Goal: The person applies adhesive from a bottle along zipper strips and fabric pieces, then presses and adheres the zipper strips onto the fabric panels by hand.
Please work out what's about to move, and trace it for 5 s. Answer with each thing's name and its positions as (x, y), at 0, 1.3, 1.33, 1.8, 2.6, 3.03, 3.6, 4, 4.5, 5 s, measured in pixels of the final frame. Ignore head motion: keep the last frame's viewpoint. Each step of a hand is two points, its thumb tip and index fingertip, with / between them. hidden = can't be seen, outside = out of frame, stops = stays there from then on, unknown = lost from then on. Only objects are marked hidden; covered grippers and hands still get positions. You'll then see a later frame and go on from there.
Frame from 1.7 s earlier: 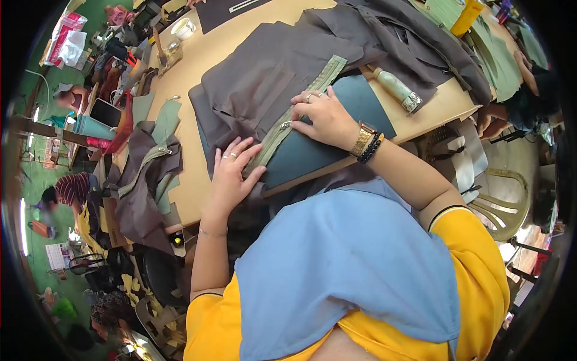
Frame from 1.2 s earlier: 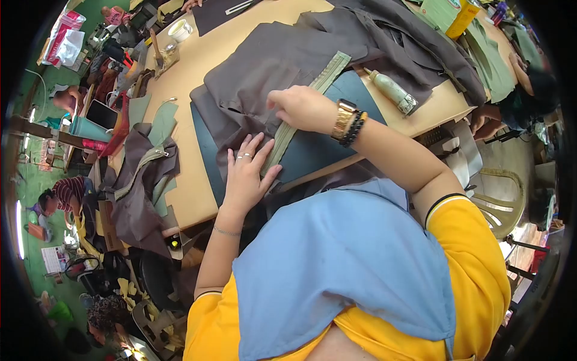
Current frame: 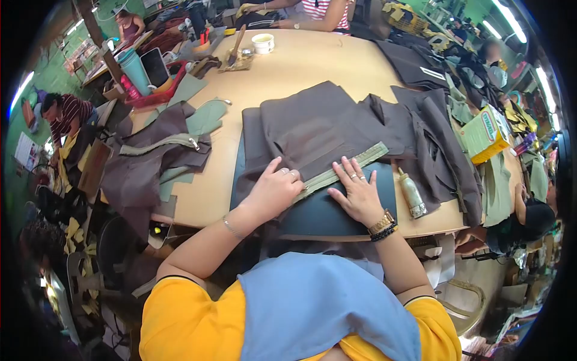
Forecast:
glue squeeze bottle: (411, 194) (426, 187) (429, 185) (409, 168) (412, 170) (408, 168) (402, 170) (392, 177) (380, 184) (361, 197)
left hand: (296, 193)/(299, 189) (346, 171)/(356, 159) (336, 163)/(346, 153) (325, 181)/(330, 167) (324, 176)/(330, 166) unknown
right hand: (329, 193)/(337, 165) (421, 200)/(428, 193) (424, 199)/(430, 191) (410, 180)/(419, 165) (413, 182)/(423, 168) (410, 178)/(418, 165) (406, 181)/(412, 167) (396, 187)/(402, 172) (386, 196)/(391, 179) (368, 209)/(372, 191)

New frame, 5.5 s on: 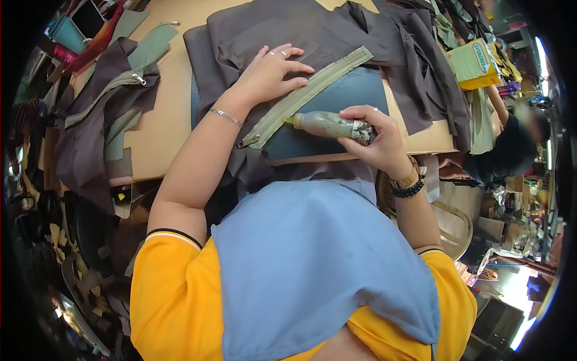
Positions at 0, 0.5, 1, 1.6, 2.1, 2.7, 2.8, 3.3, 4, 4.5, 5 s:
glue squeeze bottle: (329, 125) (312, 143) (313, 143) (328, 133) (399, 65) (392, 64) (389, 65) (379, 71) (355, 86) (329, 101) (309, 109)
dark fabric panel with pocket and green zipper: (275, 41) (275, 41) (275, 41) (273, 65) (280, 58) (278, 58) (278, 58) (277, 58) (276, 61) (267, 66) (272, 64)
left hand: (303, 84)/(310, 72) (304, 84)/(309, 72) (272, 170)/(267, 151) (255, 187)/(252, 175) (250, 159)/(237, 145) (249, 160)/(239, 145) (248, 160)/(238, 144) (241, 163)/(239, 148) (239, 163)/(239, 149) stops
right hand: (344, 139)/(345, 116) (329, 154)/(327, 131) (328, 155)/(326, 130) (346, 143)/(344, 116) (403, 75)/(410, 60) (398, 74)/(402, 59) (396, 75)/(400, 60) (386, 82)/(388, 65) (366, 98)/(366, 77) (344, 111)/(341, 89) (327, 117)/(320, 95)

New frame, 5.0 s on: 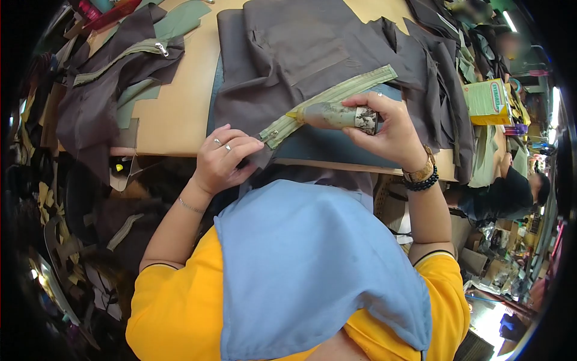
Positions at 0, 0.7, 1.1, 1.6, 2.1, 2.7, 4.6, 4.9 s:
glue squeeze bottle: (334, 116) (312, 118) (309, 123) (358, 110) (419, 139) stops
dark fabric panel with pocket and green zipper: (302, 63) (299, 62) (300, 63) (324, 45) (347, 61) outside (414, 19) (414, 19)
dark fabric panel with green zipper: (446, 90) (446, 90) (446, 90) (446, 90) (446, 90) (446, 90) (292, 42) (308, 10)
left hand: (251, 157)/(259, 145) (251, 156)/(260, 144) (252, 156)/(260, 145) (261, 147)/(242, 114) (266, 64)/(258, 54) unknown
right hand: (351, 128)/(349, 105) (335, 129)/(320, 105) (331, 133)/(315, 111) (372, 129)/(376, 106) (418, 148)/(425, 145) (452, 154)/(441, 141) outside (333, 29)/outside

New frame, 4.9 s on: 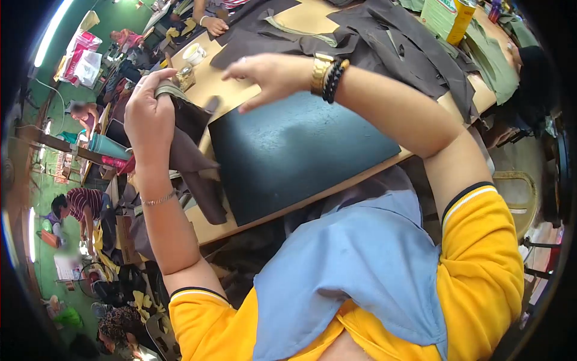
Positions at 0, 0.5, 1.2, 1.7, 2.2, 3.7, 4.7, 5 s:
glue squeeze bottle: (400, 111) (400, 111) (400, 111) (400, 111) hidden (368, 75) (367, 82) (364, 90)
dark fabric panel with green zipper: (189, 144) (210, 142) (264, 110) (264, 123) (274, 118) (279, 125) stops
left hand: (155, 90)/(167, 72) (132, 102)/(146, 74) (254, 186)/(252, 158) (312, 121)/(312, 99) (324, 131)/(322, 110) (302, 147)/(285, 112) unknown
right hand: (241, 109)/(224, 78) (247, 137)/(239, 115) (337, 66)/(312, 63) (325, 102)/(328, 96) (340, 81)/(338, 81) (378, 82)/(373, 64) (376, 88)/(371, 71) (374, 98)/(369, 79)

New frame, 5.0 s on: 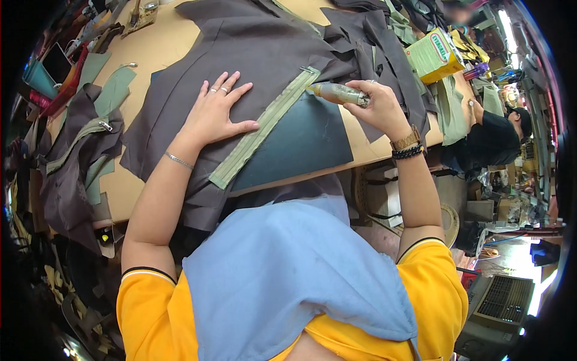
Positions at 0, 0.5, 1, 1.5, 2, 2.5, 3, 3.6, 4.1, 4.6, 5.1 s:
glue squeeze bottle: (340, 93) (336, 100) (335, 100) (320, 118) (305, 138) (285, 158) (264, 178) (339, 66) (293, 48) (334, 36) (347, 67)
right hand: (348, 104)/(350, 85) (345, 112)/(347, 91) (343, 113)/(346, 93) (332, 129)/(331, 107) (319, 147)/(315, 125) (303, 164)/(295, 142) (284, 184)/(274, 162) (338, 89)/(327, 77) (305, 71)/(309, 54) (331, 57)/(341, 39) (355, 76)/(359, 62)

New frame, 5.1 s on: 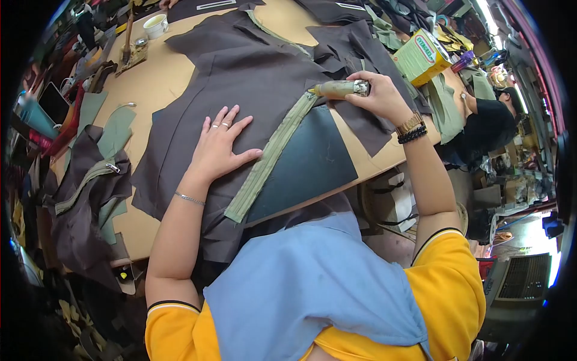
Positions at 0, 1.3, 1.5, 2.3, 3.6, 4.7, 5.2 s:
glue squeeze bottle: (341, 89) (327, 104) (324, 111) (301, 145) (263, 198) (375, 120) (372, 120)
dark fabric panel with green zipper: (234, 108) (234, 108) (234, 108) (234, 108) (234, 108) (256, 26) (233, 49)
left hand: (259, 156)/(248, 118) (256, 144)/(247, 119) (253, 141)/(248, 119) unknown
right hand: (349, 97)/(351, 81) (338, 112)/(335, 95) (334, 119)/(331, 100) (316, 151)/(308, 131) (281, 204)/(267, 184) (378, 131)/(378, 123) (372, 132)/(374, 122)

